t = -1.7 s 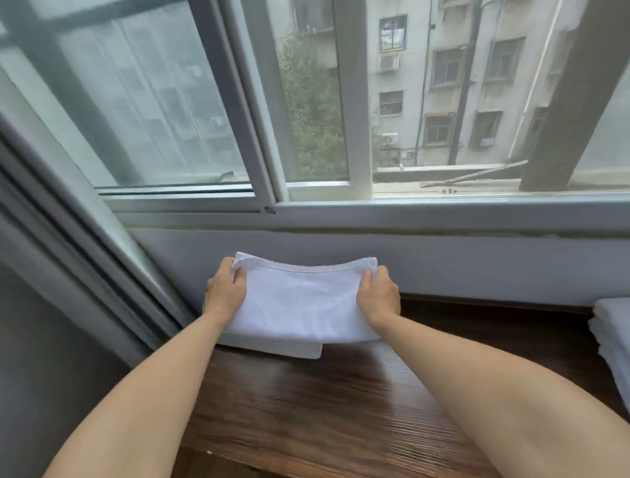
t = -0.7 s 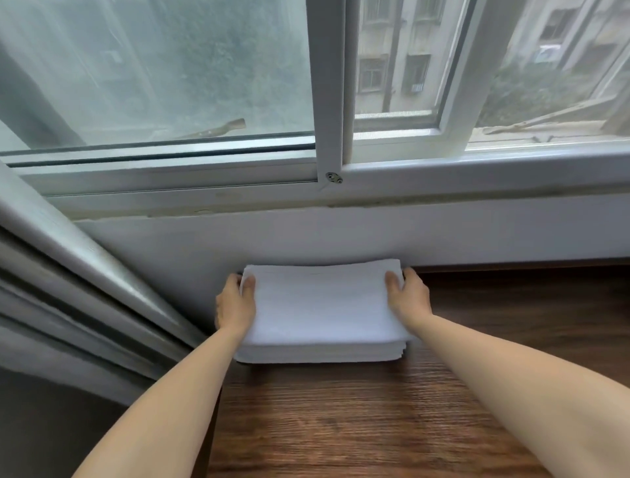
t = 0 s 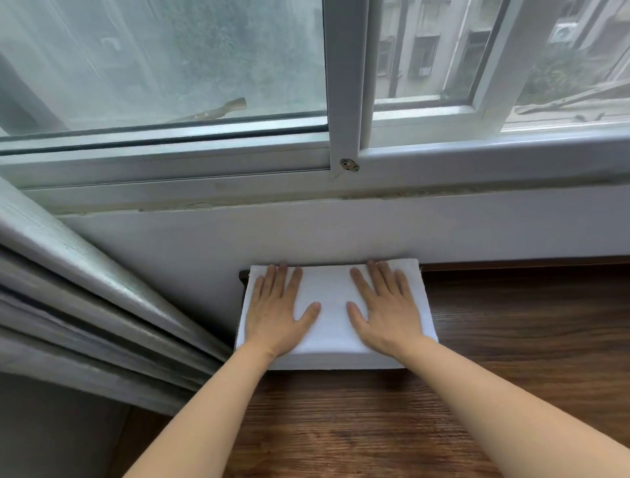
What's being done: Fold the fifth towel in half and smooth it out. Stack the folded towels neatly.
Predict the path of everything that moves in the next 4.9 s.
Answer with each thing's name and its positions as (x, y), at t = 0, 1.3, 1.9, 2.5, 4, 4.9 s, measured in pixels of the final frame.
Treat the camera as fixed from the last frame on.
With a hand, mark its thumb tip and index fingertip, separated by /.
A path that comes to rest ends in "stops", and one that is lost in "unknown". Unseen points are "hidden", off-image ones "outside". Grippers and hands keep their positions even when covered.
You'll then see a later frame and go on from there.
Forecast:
folded white hand towel: (333, 307) (328, 309) (325, 314) (517, 299) outside outside
stack of folded white hand towels: (333, 361) (328, 363) (326, 365) (469, 358) outside outside
left hand: (315, 302)/(294, 266) (278, 297)/(266, 312) (270, 301)/(259, 312) (442, 262)/(414, 260) outside outside
right hand: (351, 302)/(357, 267) (373, 293)/(388, 303) (375, 305)/(385, 299) (621, 325)/(611, 308) outside outside

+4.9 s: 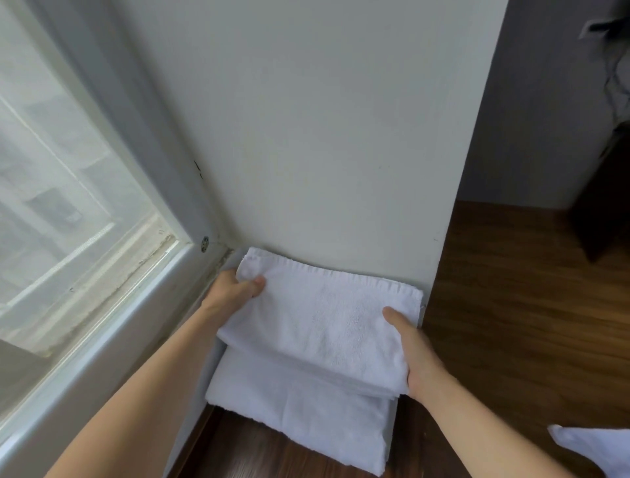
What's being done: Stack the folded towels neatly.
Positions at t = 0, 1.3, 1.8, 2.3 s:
left hand: (263, 280)/(256, 286) (305, 304)/(276, 263) (347, 316)/(338, 288) (415, 358)/(386, 295)
right hand: (385, 306)/(389, 310) (327, 329)/(325, 290) (392, 346)/(410, 320) (399, 359)/(410, 342)

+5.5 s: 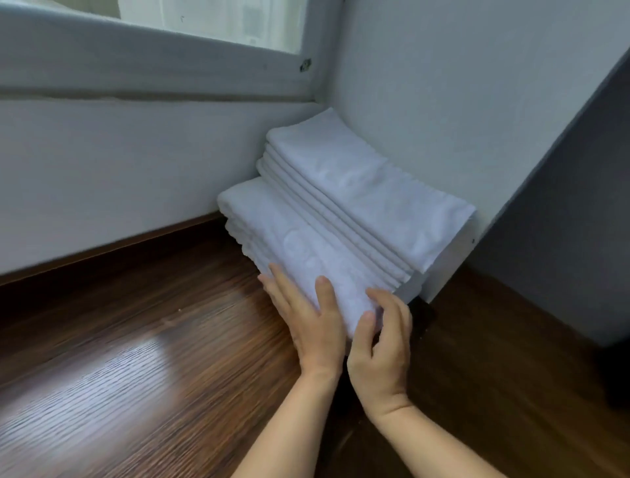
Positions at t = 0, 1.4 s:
left hand: (321, 276)/(273, 263) (357, 267)/(375, 215)
right hand: (366, 312)/(369, 288) (359, 307)/(386, 307)

